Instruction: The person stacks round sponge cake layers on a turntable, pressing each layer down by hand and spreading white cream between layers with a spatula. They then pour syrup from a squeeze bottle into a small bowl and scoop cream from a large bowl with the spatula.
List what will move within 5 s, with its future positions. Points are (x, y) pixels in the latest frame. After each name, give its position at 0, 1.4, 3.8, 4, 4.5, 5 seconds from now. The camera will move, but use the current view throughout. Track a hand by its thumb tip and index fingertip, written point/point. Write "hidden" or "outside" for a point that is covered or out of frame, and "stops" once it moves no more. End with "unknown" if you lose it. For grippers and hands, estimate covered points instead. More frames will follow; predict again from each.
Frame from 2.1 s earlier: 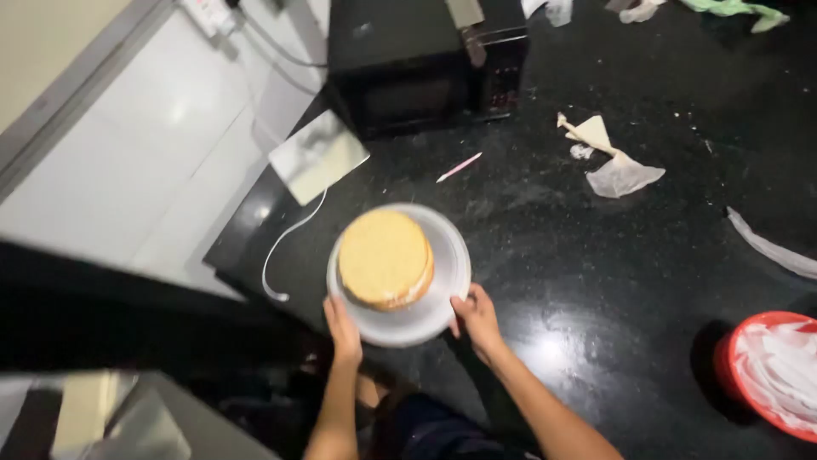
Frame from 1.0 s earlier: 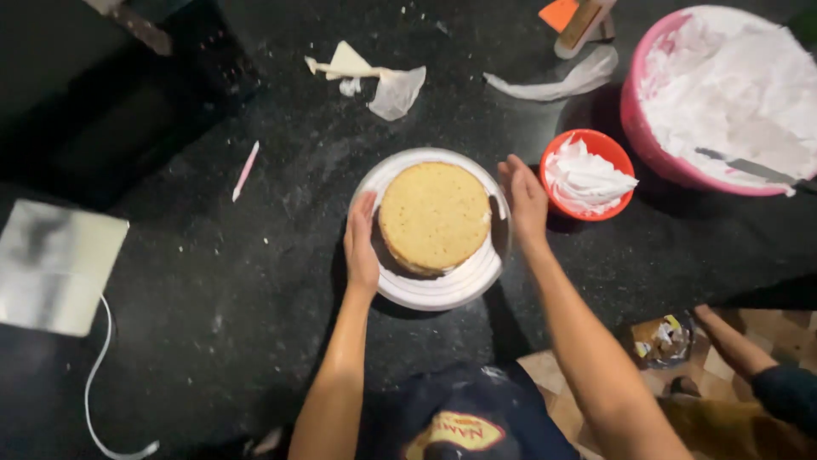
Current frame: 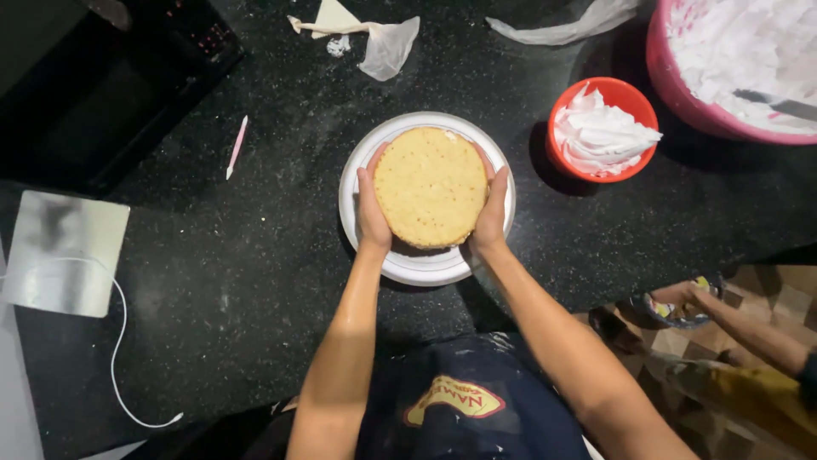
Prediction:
round silver cake turntable: (426, 198) (426, 202) (470, 192) (465, 205) (479, 222) (479, 222)
round layered sponge cake: (430, 187) (430, 188) (463, 177) (461, 197) (463, 225) (476, 229)
long knife with wooden handle: hidden hidden hidden outside (537, 186) (516, 200)
left hand: (359, 167)/(388, 143) (353, 195)/(374, 162) (455, 261)/(446, 256) (460, 277)/(455, 267) (406, 252)/(381, 235) (531, 216)/(506, 163)
right hand: (506, 167)/(468, 143) (517, 164)/(478, 143) outside (796, 230)/outside (599, 259)/(586, 214) (593, 268)/(568, 224)

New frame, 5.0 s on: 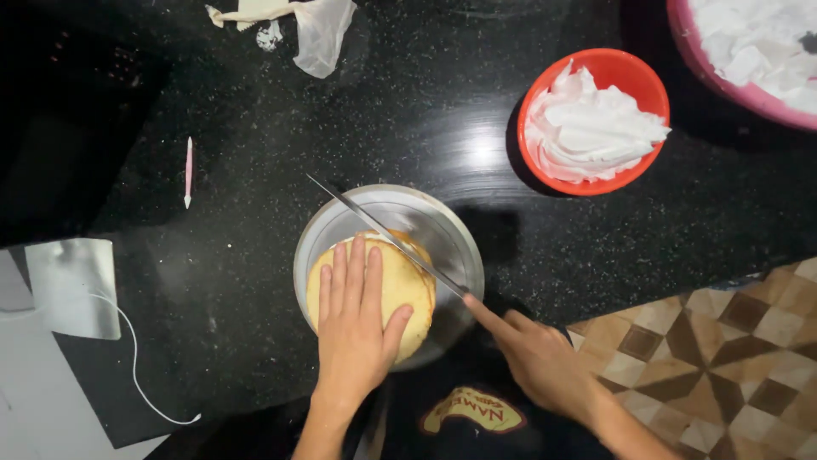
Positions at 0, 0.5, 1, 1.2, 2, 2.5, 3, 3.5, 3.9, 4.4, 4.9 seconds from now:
long knife with wooden handle: (415, 261) (422, 255) (402, 236) (374, 239) (400, 231) (376, 241) (428, 210) (383, 233) (392, 219) (419, 213) (418, 249)
left hand: (409, 307)/(372, 248) (411, 307)/(374, 249) (409, 317)/(383, 256) (410, 324)/(383, 260) (411, 322)/(379, 260) (415, 324)/(380, 261) (411, 321)/(380, 258) (415, 325)/(386, 258) (416, 322)/(392, 255) (411, 325)/(397, 260) (408, 319)/(381, 254)
right hand: (499, 343)/(472, 292) (513, 338)/(475, 286) (497, 322)/(464, 274) (487, 323)/(442, 273) (490, 312)/(461, 266) (483, 322)/(441, 273) (501, 301)/(482, 253) (482, 317)/(446, 266) (483, 310)/(454, 260) (493, 304)/(468, 253) (511, 331)/(470, 279)

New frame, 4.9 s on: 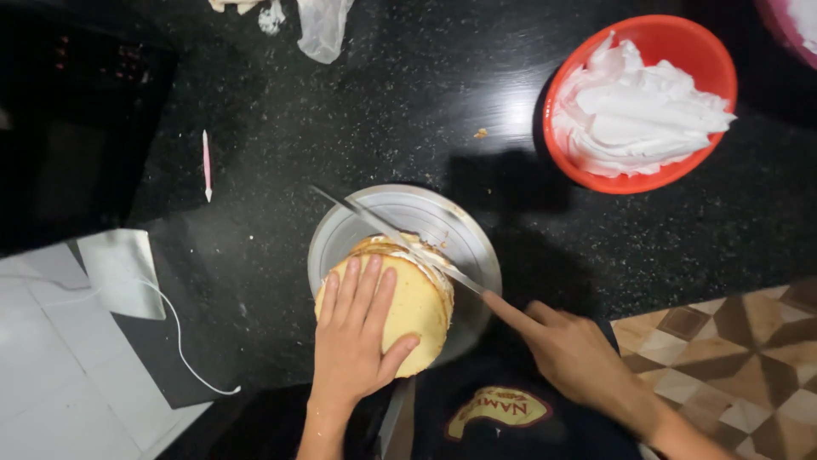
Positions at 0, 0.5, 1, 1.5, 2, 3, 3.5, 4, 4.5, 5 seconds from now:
round silver cake turntable: (405, 277) (405, 283) (403, 280) (401, 279) (407, 278) (398, 308) (402, 300) (399, 279) stops
round layered sponge cake: (383, 310) (386, 315) (384, 313) (381, 311) (386, 310) (372, 361) (394, 337) (441, 257) (423, 263) (408, 276)
long knife with wooden handle: (428, 258) (433, 236) (431, 264) (409, 248) (418, 248) (402, 221) (454, 173) (474, 204) stops
left hand: (416, 334)/(385, 270) (419, 351)/(405, 283) (424, 342)/(385, 278) (422, 333)/(379, 272) (424, 327)/(378, 270) (300, 406)/(328, 350) (322, 402)/(347, 344) (356, 340)/(362, 276) (363, 349)/(354, 280) (347, 350)/(347, 280)
right hand: (529, 341)/(482, 288) (519, 326)/(490, 277) (524, 347)/(487, 294) (504, 327)/(470, 279) (524, 337)/(487, 289) (484, 306)/(471, 296) (504, 243)/(500, 222) (495, 174)/(469, 153) (490, 193)/(460, 147) (474, 213)/(447, 155)

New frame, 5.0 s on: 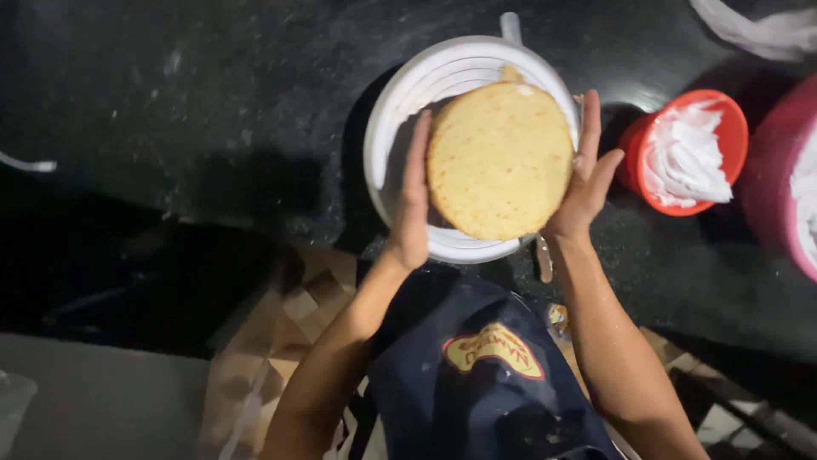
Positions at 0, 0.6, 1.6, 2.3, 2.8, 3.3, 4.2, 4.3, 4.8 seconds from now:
round silver cake turntable: (472, 149) (464, 162) (470, 152) (478, 167) (477, 164) (477, 162) (459, 167) stops
round layered sponge cake: (499, 160) (471, 172) (475, 156) (482, 171) (478, 166) (478, 166) (479, 168) (477, 172) (472, 173)
left hand: (413, 172)/(420, 113) (377, 172)/(401, 119) (399, 123)/(438, 93) (410, 146)/(443, 108) (409, 136)/(440, 104) (421, 125)/(462, 98) (407, 129)/(436, 96) (399, 125)/(440, 98) (392, 124)/(437, 101)
right hand: (623, 154)/(596, 99) (599, 170)/(558, 110) (591, 172)/(561, 105) (606, 172)/(577, 106) (596, 176)/(564, 107) (580, 186)/(552, 125) (464, 228)/(480, 149) (441, 252)/(461, 153) (441, 238)/(474, 130)

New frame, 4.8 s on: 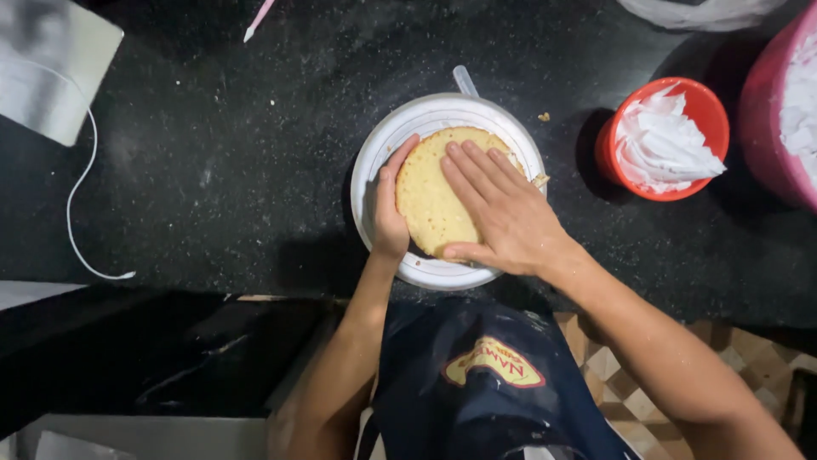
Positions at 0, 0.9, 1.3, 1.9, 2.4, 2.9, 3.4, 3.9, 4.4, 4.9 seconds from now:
round silver cake turntable: (449, 192) (449, 192) (449, 192) (465, 192) (451, 192) (458, 197) (456, 198) (463, 203) stops
left hand: (381, 168)/(417, 140) (383, 167)/(419, 137) (359, 185)/(390, 156) (382, 255)/(373, 225) (409, 280)/(413, 269) (369, 232)/(362, 204) (370, 188)/(403, 143) (360, 196)/(393, 155) (367, 193)/(403, 151) (369, 199)/(404, 153)
right hand: (440, 256)/(447, 156) (453, 255)/(448, 159) (521, 169)/(517, 136) (508, 263)/(515, 235) (579, 320)/(578, 301) (617, 270)/(618, 256) (542, 208)/(531, 168) (556, 209)/(530, 169) (446, 237)/(447, 174) (439, 237)/(440, 168)

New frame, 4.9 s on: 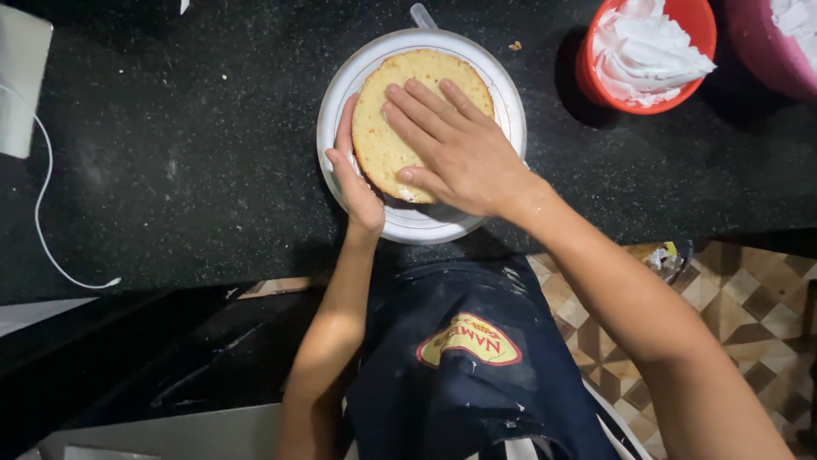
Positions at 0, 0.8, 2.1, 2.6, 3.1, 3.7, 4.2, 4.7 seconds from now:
round silver cake turntable: (421, 135) (425, 136) (431, 125) (433, 128) (428, 133) (436, 127) (431, 132) (432, 124)
left hand: (322, 150)/(355, 97) (317, 155)/(345, 105) (339, 104)/(384, 70) (337, 98)/(381, 62) (328, 128)/(357, 85) (348, 121)/(381, 85) (340, 147)/(354, 106) (349, 116)/(382, 75)
right hand: (399, 177)/(389, 102) (550, 94)/(492, 63) (527, 94)/(481, 59) (531, 122)/(500, 79) (538, 110)/(494, 73) (528, 117)/(486, 78) (567, 94)/(506, 62) (529, 105)/(480, 69)

